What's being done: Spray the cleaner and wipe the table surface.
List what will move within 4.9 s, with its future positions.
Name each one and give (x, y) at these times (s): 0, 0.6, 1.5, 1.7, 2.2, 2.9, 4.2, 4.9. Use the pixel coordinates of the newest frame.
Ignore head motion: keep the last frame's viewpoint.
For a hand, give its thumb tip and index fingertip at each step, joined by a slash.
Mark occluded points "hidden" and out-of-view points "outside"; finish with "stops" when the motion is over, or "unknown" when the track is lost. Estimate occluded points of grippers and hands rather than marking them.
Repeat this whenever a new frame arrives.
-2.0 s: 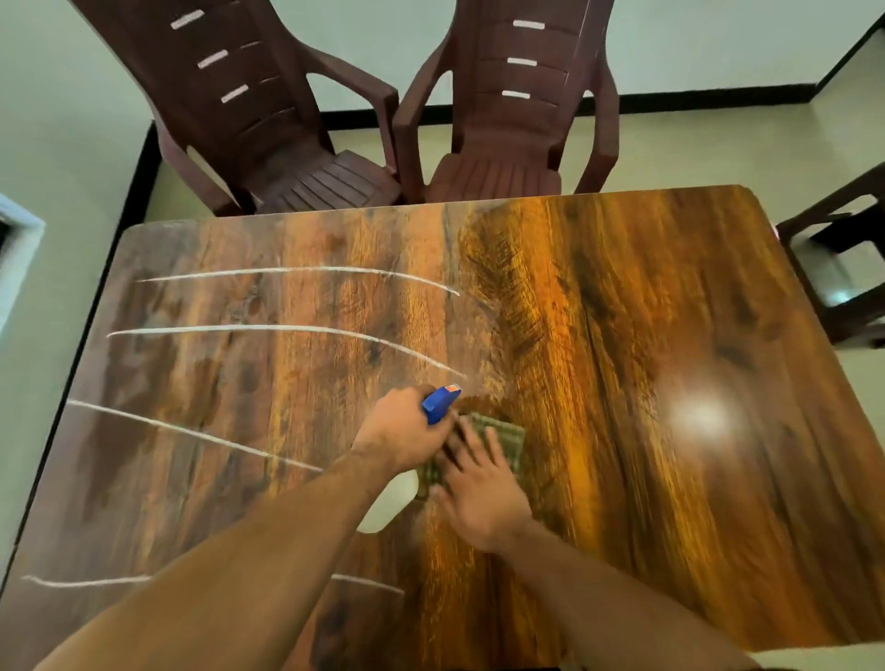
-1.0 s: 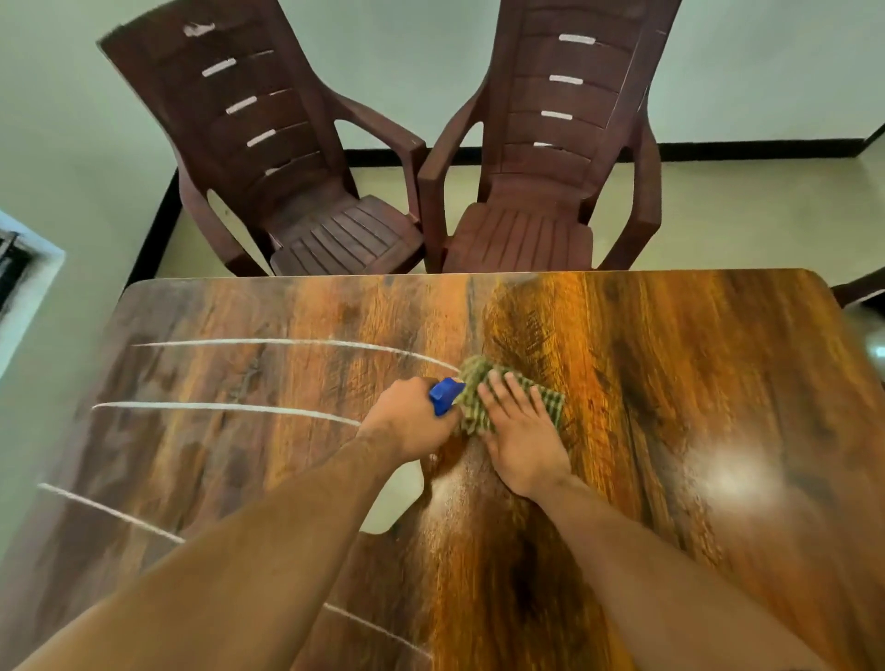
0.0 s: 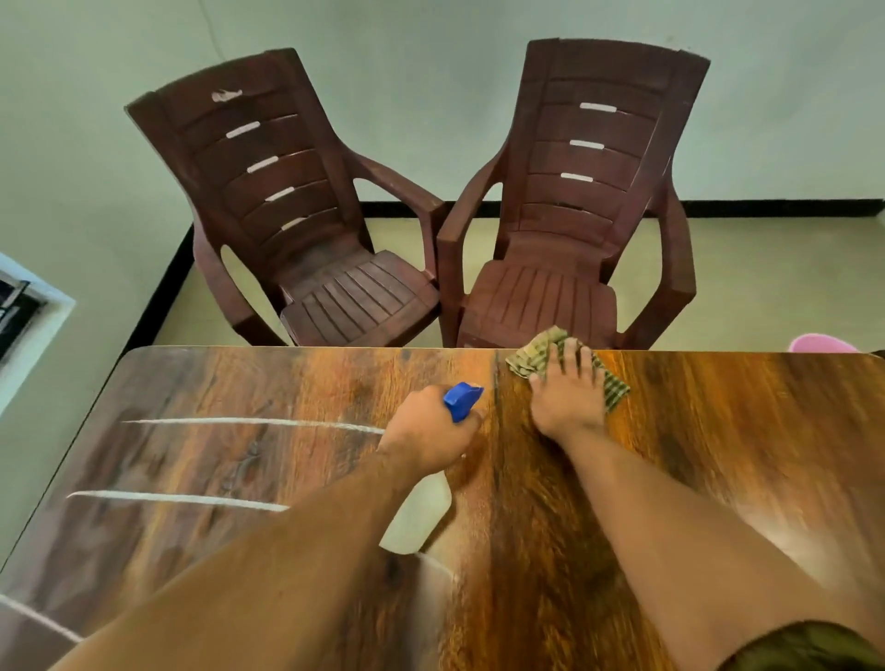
white spray bottle with blue nozzle: (460, 401) (378, 447) outside outside outside outside outside outside
green checkered cloth: (564, 365) (468, 375) outside outside outside outside outside outside
left hand: (473, 410)/(453, 420) (396, 450)/(374, 468) outside outside outside outside outside outside
right hand: (542, 367)/(562, 337) (435, 388)/(450, 356) outside outside outside outside outside outside

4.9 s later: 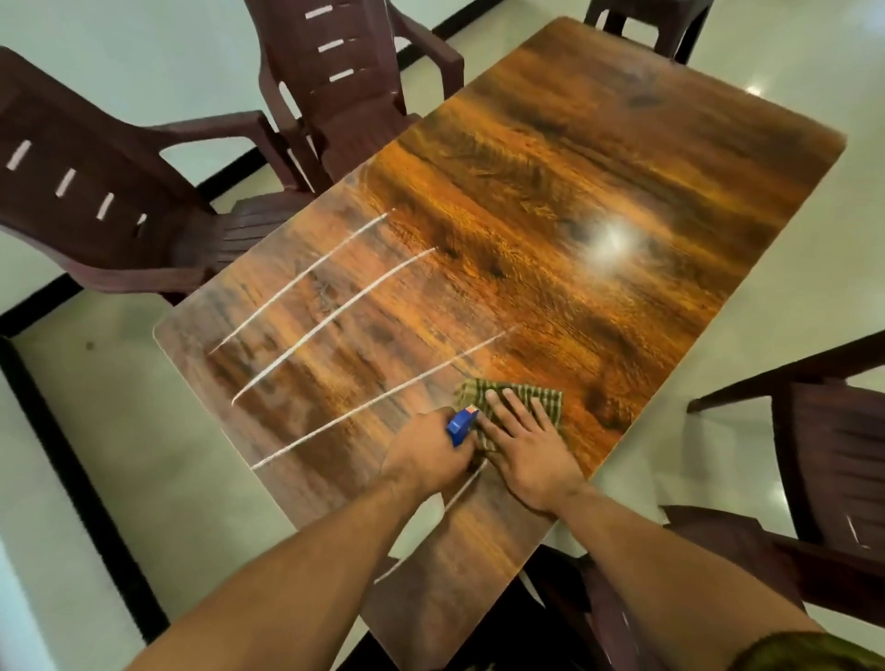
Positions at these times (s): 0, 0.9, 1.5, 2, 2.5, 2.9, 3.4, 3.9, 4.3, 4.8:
white spray bottle with blue nozzle: (459, 426) (345, 343) (351, 310) (328, 253) (291, 200) (270, 187) (244, 200) (249, 241) (265, 301) (343, 385)
green checkered cloth: (512, 412) (481, 359) (491, 309) (443, 260) (389, 214) (338, 194) (305, 193) (309, 253) (415, 335) (492, 452)
left hand: (473, 432)/(461, 435) (357, 345)/(347, 351) (361, 317)/(364, 311) (334, 256)/(339, 256) (302, 202)/(290, 207) (277, 186)/(281, 190) (251, 201)/(249, 206) (255, 240)/(259, 243) (272, 310)/(260, 311) (351, 394)/(331, 394)
right hand: (490, 444)/(484, 403) (448, 350)/(482, 337) (463, 308)/(495, 294) (415, 258)/(446, 248) (364, 217)/(394, 202) (322, 204)/(339, 176) (285, 204)/(299, 177) (279, 267)/(314, 250) (398, 352)/(429, 326) (468, 469)/(508, 449)

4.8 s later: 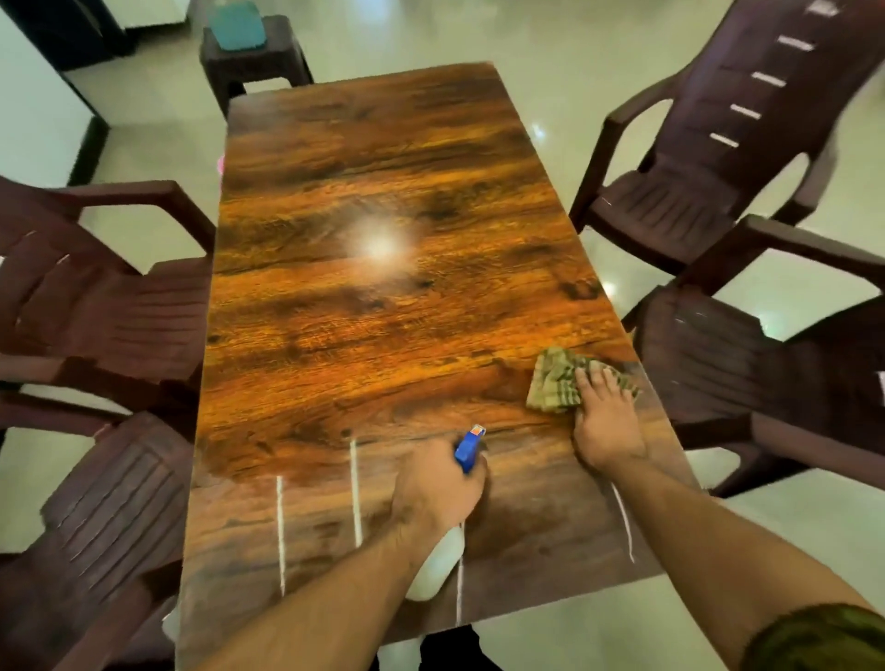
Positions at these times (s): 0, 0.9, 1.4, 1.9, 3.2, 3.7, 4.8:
white spray bottle with blue nozzle: (467, 451) (550, 490) (557, 516) (570, 542) (345, 556) (410, 506) (231, 567)
green checkered cloth: (574, 382) (620, 457) (649, 486) (624, 532) (465, 545) (590, 461) (323, 506)
left hand: (481, 449)/(469, 468) (569, 490)/(551, 497) (578, 519)/(561, 527) (589, 551)/(572, 559) (362, 560)/(333, 587) (425, 511)/(404, 531) (244, 567)/(239, 579)
right hand: (577, 409)/(578, 369) (575, 448)/(613, 441) (614, 494)/(632, 456) (591, 568)/(596, 512) (457, 574)/(459, 510) (559, 460)/(594, 434) (305, 545)/(310, 482)

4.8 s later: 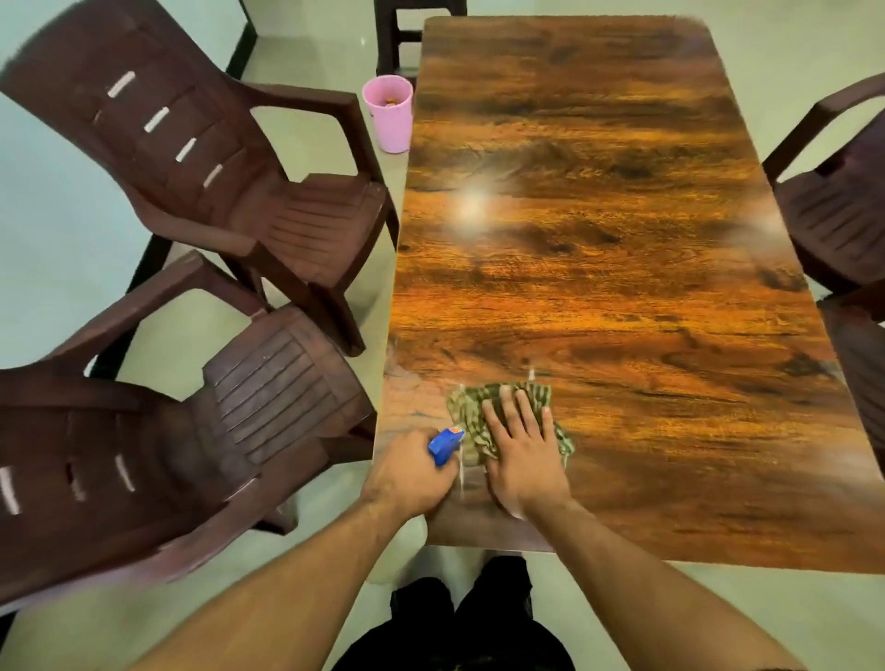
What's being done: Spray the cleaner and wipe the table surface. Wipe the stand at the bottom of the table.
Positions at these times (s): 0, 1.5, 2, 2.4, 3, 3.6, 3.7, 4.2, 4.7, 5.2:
white spray bottle with blue nozzle: (442, 447) (415, 536) (443, 622) (398, 631) (309, 586) (440, 635) (450, 629) (469, 540) (454, 462) (444, 425)
green checkered cloth: (506, 421) (545, 452) (615, 527) (476, 529) (388, 460) (492, 581) (489, 574) (493, 525) (487, 470) (504, 423)
left hand: (456, 450)/(447, 459) (430, 539)/(422, 542) (456, 628)/(441, 646) (412, 636)/(397, 656) (324, 586)/(307, 609) (455, 634)/(436, 642) (466, 631)/(447, 642) (479, 549)/(469, 543) (464, 471)/(457, 462) (457, 428)/(451, 424)
right hand: (486, 450)/(495, 397) (520, 489)/(546, 438) (595, 568)/(626, 516) (449, 571)/(469, 508) (350, 500)/(352, 471) (508, 630)/(482, 607) (520, 632)/(490, 599) (499, 530)/(483, 513) (492, 479)/(485, 467) (503, 419)/(495, 414)

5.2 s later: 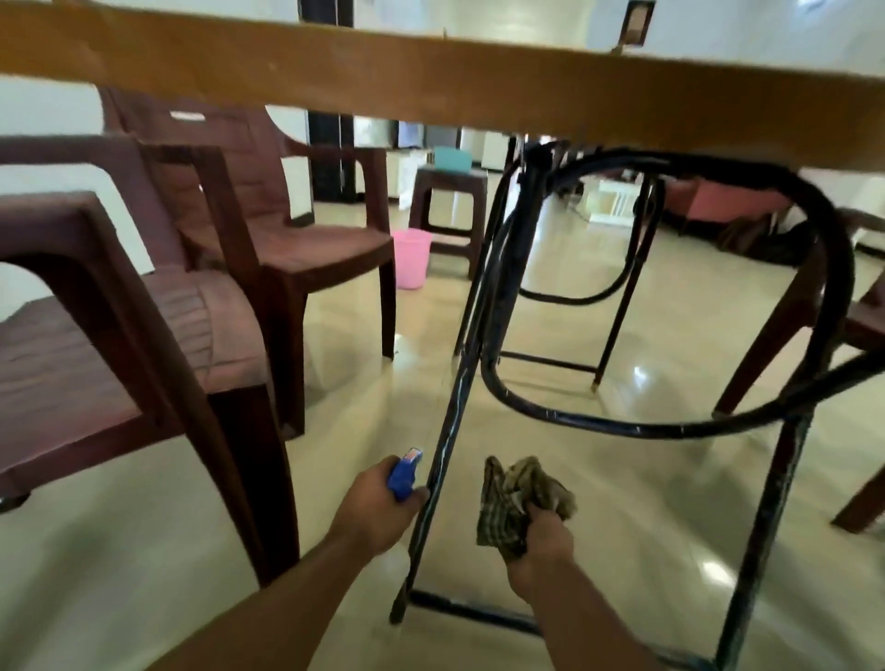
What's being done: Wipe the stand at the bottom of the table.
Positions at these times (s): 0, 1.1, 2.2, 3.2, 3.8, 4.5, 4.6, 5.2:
white spray bottle with blue nozzle: (402, 476) (432, 406) (394, 564) (387, 481) (405, 478) (386, 480) (386, 484) (356, 515)
green checkered cloth: (520, 504) (475, 415) (433, 518) (475, 384) (441, 350) (446, 450) (457, 403) (418, 511)
left hand: (428, 487)/(416, 476) (456, 403)/(444, 417) (408, 581)/(406, 576) (406, 489)/(405, 489) (422, 483)/(415, 491) (408, 486)/(401, 494) (404, 491)/(397, 498) (375, 521)/(370, 523)
right hand: (517, 493)/(502, 485) (493, 391)/(458, 389) (451, 481)/(425, 488) (488, 406)/(460, 353) (471, 353)/(449, 303) (471, 443)/(422, 412) (494, 421)/(446, 367) (439, 515)/(407, 467)

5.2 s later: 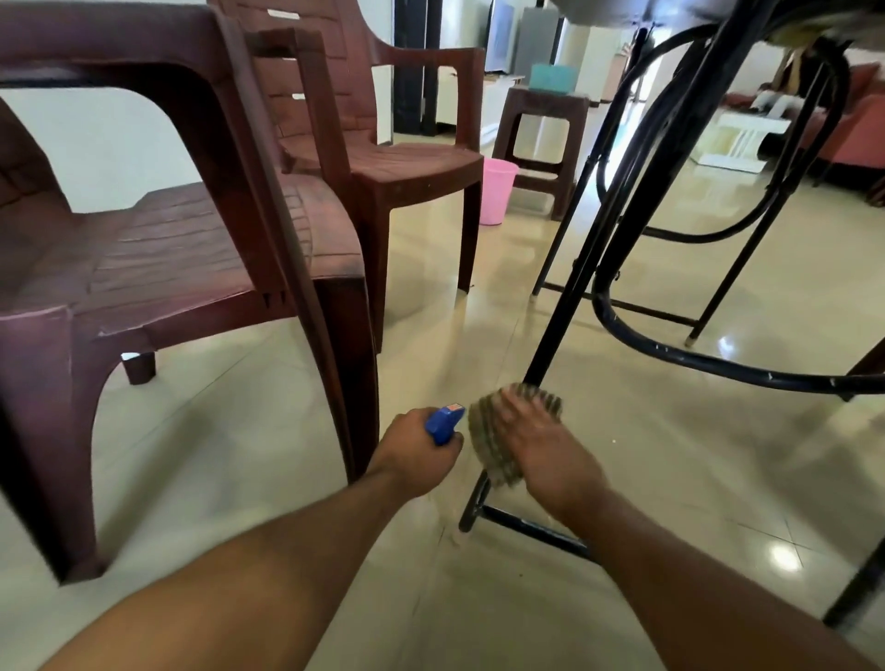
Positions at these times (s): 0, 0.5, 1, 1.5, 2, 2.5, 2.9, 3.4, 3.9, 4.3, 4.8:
white spray bottle with blue nozzle: (441, 425) (458, 425) (430, 494) (433, 491) (432, 482) (551, 502) (723, 578) (768, 620) (707, 601) (669, 580) (613, 578)
green checkered cloth: (503, 430) (492, 485) (472, 537) (457, 548) (476, 573) (598, 644) (871, 666) (878, 622) (751, 620) (689, 606) (664, 599)
left hand: (459, 433)/(454, 434) (473, 435)/(467, 437) (445, 507)/(435, 508) (444, 503)/(430, 511) (447, 494)/(434, 495) (563, 522)/(551, 524) (742, 604)/(714, 595) (781, 651)/(754, 630) (712, 628)/(700, 612) (670, 603)/(662, 592) (608, 594)/(601, 588)
right hand: (525, 438)/(496, 385) (497, 495)/(466, 459) (479, 537)/(451, 505) (450, 546)/(438, 521) (478, 592)/(459, 564) (620, 613)/(579, 624) (872, 660)/(853, 650) outside/(871, 618) (731, 655)/(748, 597) (695, 661)/(689, 567) outside/(675, 572)

